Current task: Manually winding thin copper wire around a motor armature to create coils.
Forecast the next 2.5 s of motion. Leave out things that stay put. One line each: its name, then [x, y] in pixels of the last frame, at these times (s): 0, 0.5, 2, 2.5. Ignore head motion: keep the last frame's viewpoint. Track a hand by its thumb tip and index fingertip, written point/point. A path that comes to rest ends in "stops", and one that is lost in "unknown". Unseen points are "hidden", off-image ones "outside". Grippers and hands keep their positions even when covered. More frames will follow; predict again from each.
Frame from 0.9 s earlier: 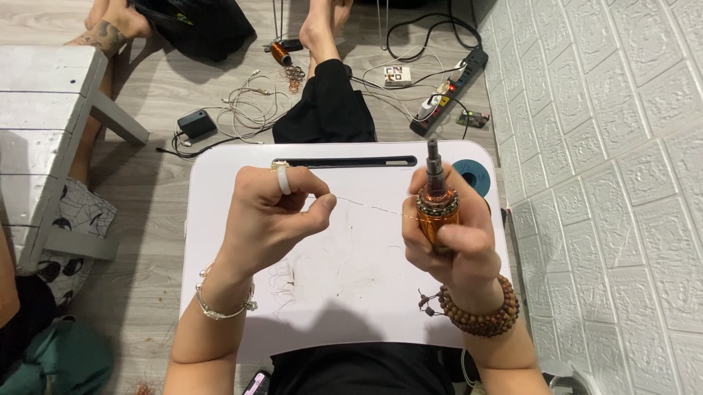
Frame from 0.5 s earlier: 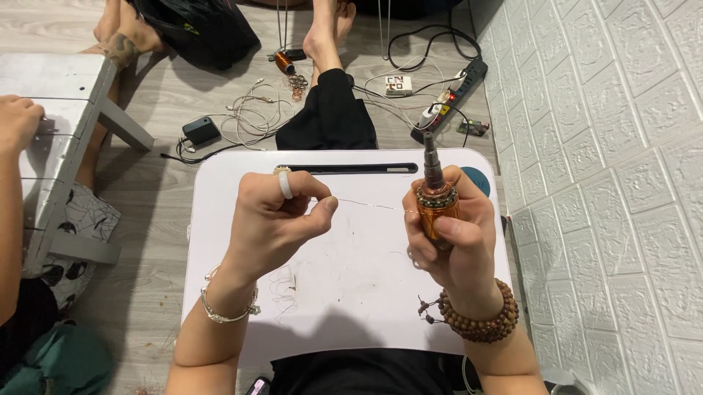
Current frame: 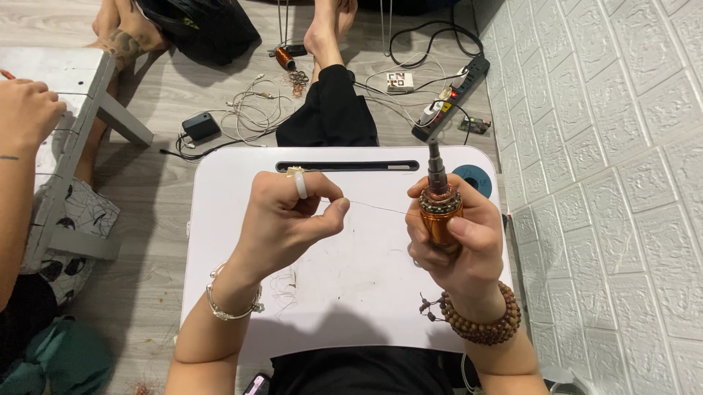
copper-wound motor armature: [439, 204] [441, 206] [407, 205] [402, 200]
thin copper wire strand: [377, 206] [378, 209] [355, 221] [352, 219]
left hand: [344, 199]/[340, 210] [360, 241]/[353, 168] [380, 226]/[374, 222] [380, 225]/[376, 211]
right hand: [450, 222]/[415, 189] [440, 223]/[421, 188] [404, 233]/[401, 178] [409, 221]/[388, 180]

